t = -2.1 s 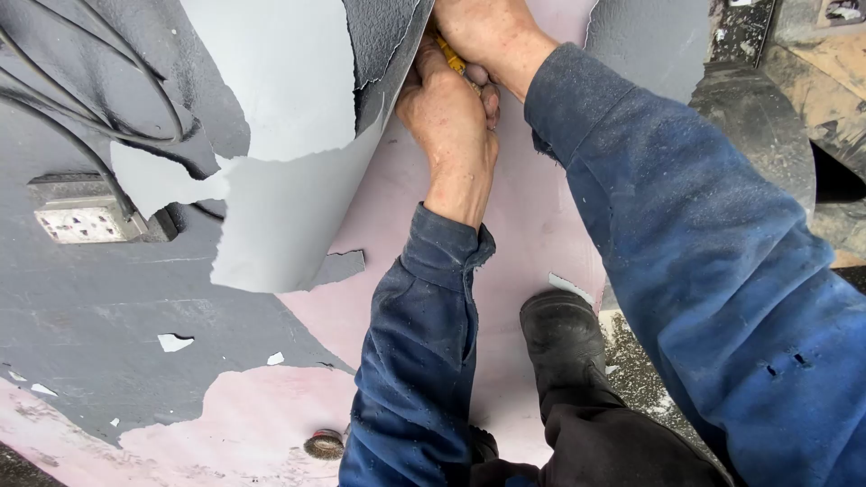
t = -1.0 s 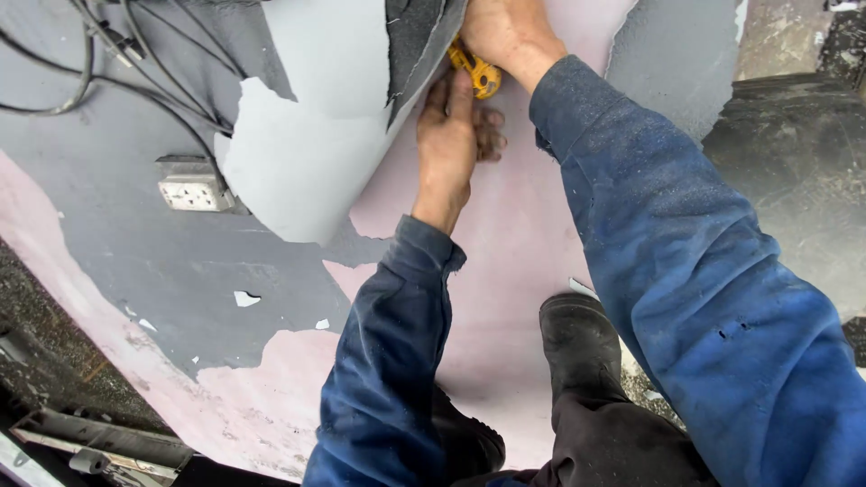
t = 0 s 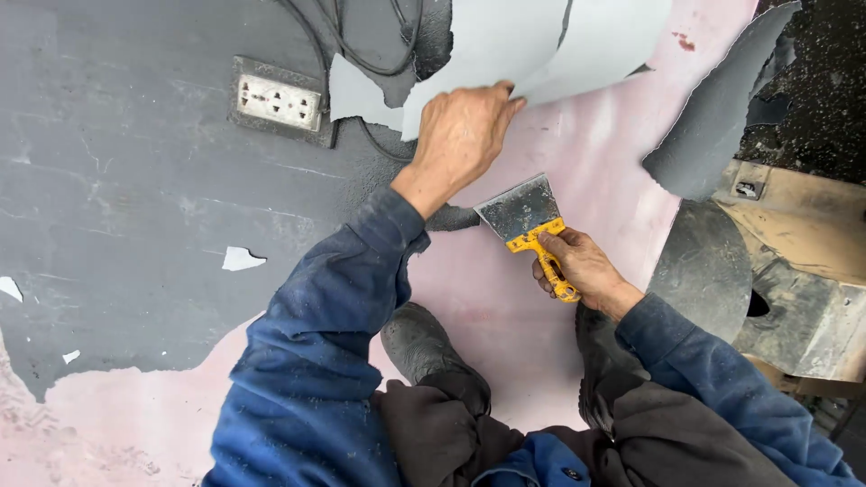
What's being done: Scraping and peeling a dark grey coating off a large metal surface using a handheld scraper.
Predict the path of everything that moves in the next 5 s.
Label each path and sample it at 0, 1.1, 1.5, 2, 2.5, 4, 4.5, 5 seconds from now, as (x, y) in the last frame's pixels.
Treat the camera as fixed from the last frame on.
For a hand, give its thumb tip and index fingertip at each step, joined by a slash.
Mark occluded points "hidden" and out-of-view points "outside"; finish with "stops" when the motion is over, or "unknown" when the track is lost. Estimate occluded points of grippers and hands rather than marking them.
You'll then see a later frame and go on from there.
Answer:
yellow-handled scraper: (534, 233) (438, 234) (443, 237) (443, 241) (427, 238) (388, 224) stops
large peeled grey coating sheet: (555, 47) (466, 92) (466, 92) (466, 92) (466, 92) (489, 47) hidden hidden
left hand: (516, 102)/(500, 98) (391, 208)/(396, 228) (417, 218)/(424, 225) (418, 228)/(420, 223) (397, 216)/(398, 203) (343, 180)/(326, 169) (422, 101)/(402, 43) (507, 123)/(460, 61)
right hand: (543, 231)/(535, 242) (440, 222)/(444, 216) (433, 212)/(433, 219) (430, 215)/(429, 225) (415, 206)/(412, 218) (558, 149)/(550, 141) unknown

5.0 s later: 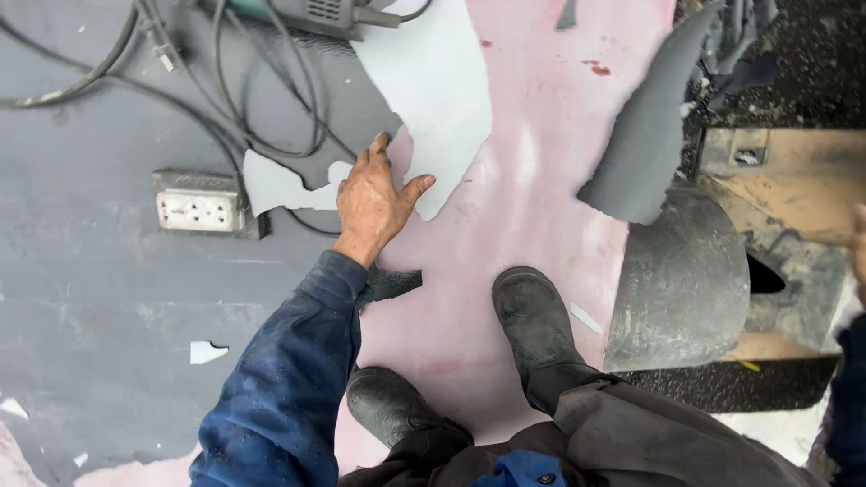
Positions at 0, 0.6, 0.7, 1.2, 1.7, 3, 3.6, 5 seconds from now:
broad pale grey coating flake: (436, 95) (438, 69) (426, 101) (523, 195) (558, 154) hidden hidden hidden
small jagged pale coating flake: (287, 187) (287, 187) (287, 187) (287, 187) (298, 182) (318, 156) hidden outside
curled dark grey coating strip: (649, 129) (651, 104) (651, 120) hidden hidden hidden hidden hidden
left hand: (434, 188)/(375, 136) (449, 189)/(423, 162) (464, 202)/(445, 182) (494, 266)/(483, 216) (322, 208)/(281, 161) (310, 180)/(283, 142) (471, 190)/(453, 173) (374, 287)/(305, 233)
right hand: (711, 169)/(786, 103) (666, 146)/(712, 121) (660, 159)/(680, 137) (616, 156)/(653, 128) (528, 215)/(517, 175) outside (608, 52)/(637, 7) outside

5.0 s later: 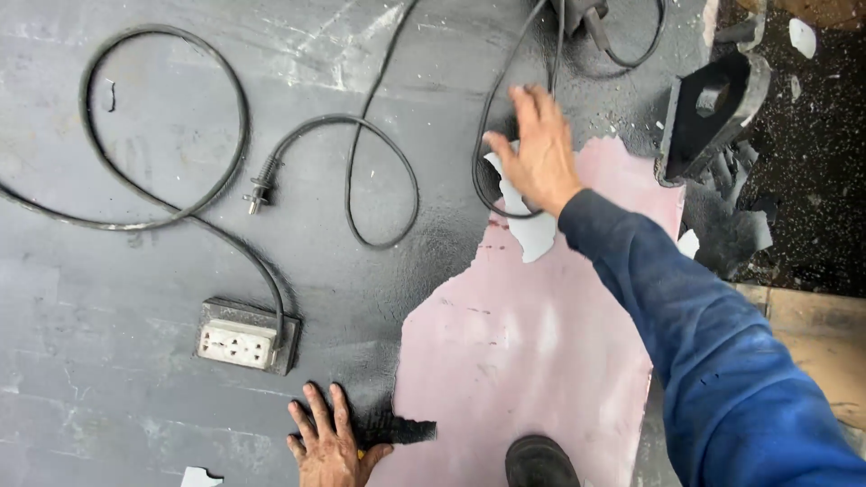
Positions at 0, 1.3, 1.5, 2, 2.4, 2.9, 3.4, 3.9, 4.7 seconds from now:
yellow-handled scraper: (352, 462) (352, 462) (352, 462) outside (353, 476) (366, 443) (361, 459) (415, 443) (405, 368)
white extension socket block: (241, 342) (241, 342) (241, 342) (241, 342) (241, 342) (241, 342) (235, 338) (228, 310) (228, 310)
dark grey coating sheet with pointed tail: (399, 427) (365, 399) (362, 386) (379, 383) (379, 378) (396, 372) (391, 390) (403, 405) (377, 363)
left hand: (390, 453)/(333, 387) (303, 435)/(307, 419) (295, 429)/(308, 412) (318, 408)/(337, 401) (324, 408)/(338, 407) (307, 411)/(323, 408) (229, 355)/(235, 346) (327, 438)/(353, 436) (328, 427)/(335, 435)
right hand: (490, 144)/(515, 92) (418, 460)/(449, 427) (390, 465)/(409, 446) (358, 449)/(363, 446) (363, 418)/(356, 424) (373, 401)/(372, 411) (370, 421)/(370, 438) (410, 430)/(408, 437) (403, 371)/(396, 373)

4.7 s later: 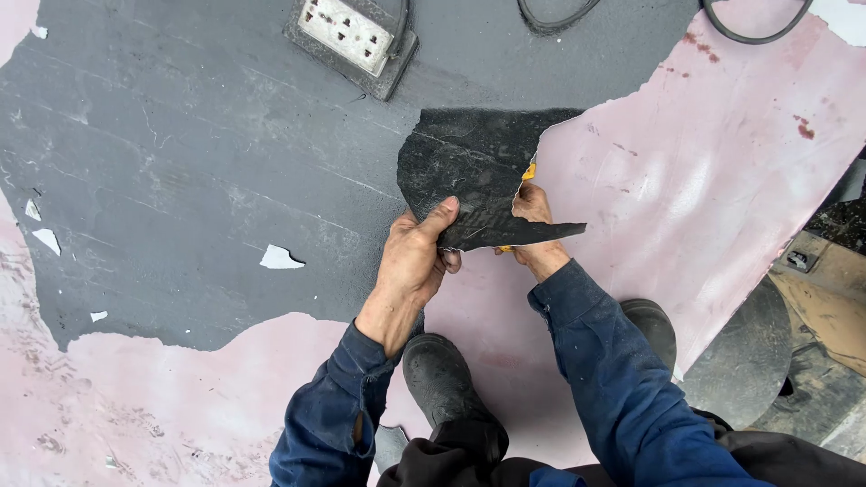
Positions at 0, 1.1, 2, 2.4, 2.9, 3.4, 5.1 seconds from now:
yellow-handled scraper: (528, 172) hidden hidden (610, 122) (594, 94) hidden outside
dark grey coating sheet with pointed tail: (474, 176) (496, 142) (539, 112) (515, 134) (512, 94) (505, 130) hidden
left hand: (448, 199)/(450, 213) (488, 193)/(505, 206) (527, 200)/(542, 221) (506, 234)/(520, 246) (505, 213)/(521, 226) (492, 214)/(515, 223) unknown
right hand: (505, 186)/(493, 189) (508, 195)/(493, 191) (549, 103)/(518, 104) (595, 105)/(583, 126) (609, 34)/(596, 38) (548, 88)/(539, 91) (452, 141)/(447, 135)

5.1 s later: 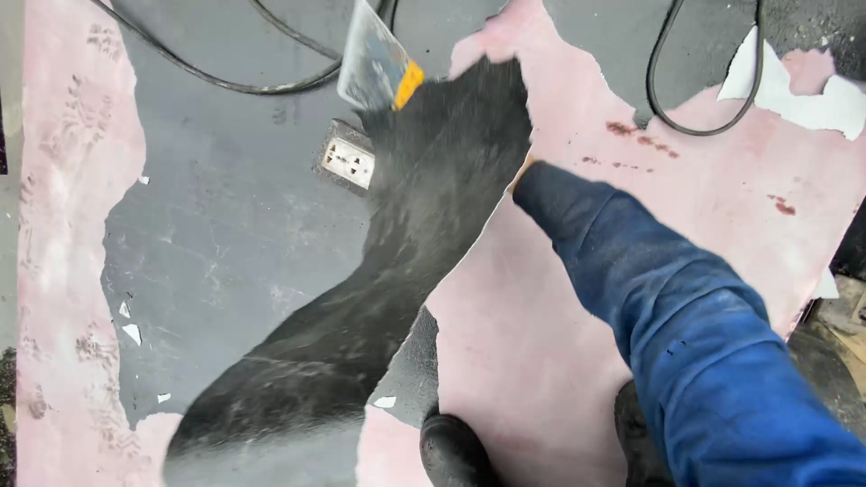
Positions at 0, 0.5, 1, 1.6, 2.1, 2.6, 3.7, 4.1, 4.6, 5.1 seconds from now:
yellow-handled scraper: (395, 78) (528, 204) (630, 267) outside (859, 82) outside (576, 258) (573, 252) (675, 132) (664, 164)
green angle grinder with cord: hidden hidden outside hidden hidden outside (515, 286) (413, 327) outside outside
right hand: (466, 230)/(463, 224) (542, 248)/(539, 223) unknown

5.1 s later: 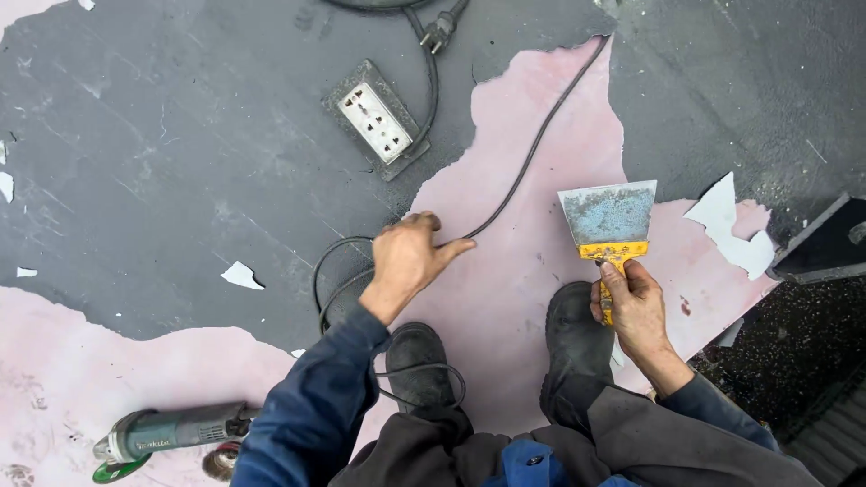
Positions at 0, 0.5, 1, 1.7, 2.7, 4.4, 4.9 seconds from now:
yellow-handled scraper: (612, 246) (646, 277) (654, 225) (655, 193) (673, 183) (551, 23) hidden
dark grey coating flap: hidden hidden (657, 173) (657, 173) (700, 100) hidden hidden
left hand: (456, 246)/(427, 231) (227, 288)/(222, 296) (509, 234)/(491, 243) (629, 196)/(633, 200) (687, 119)/(678, 134) unknown
right hand: (605, 268)/(600, 274) (649, 289)/(638, 295) (652, 233)/(639, 240) (638, 197)/(630, 205) (690, 128)/(678, 129) outside unknown

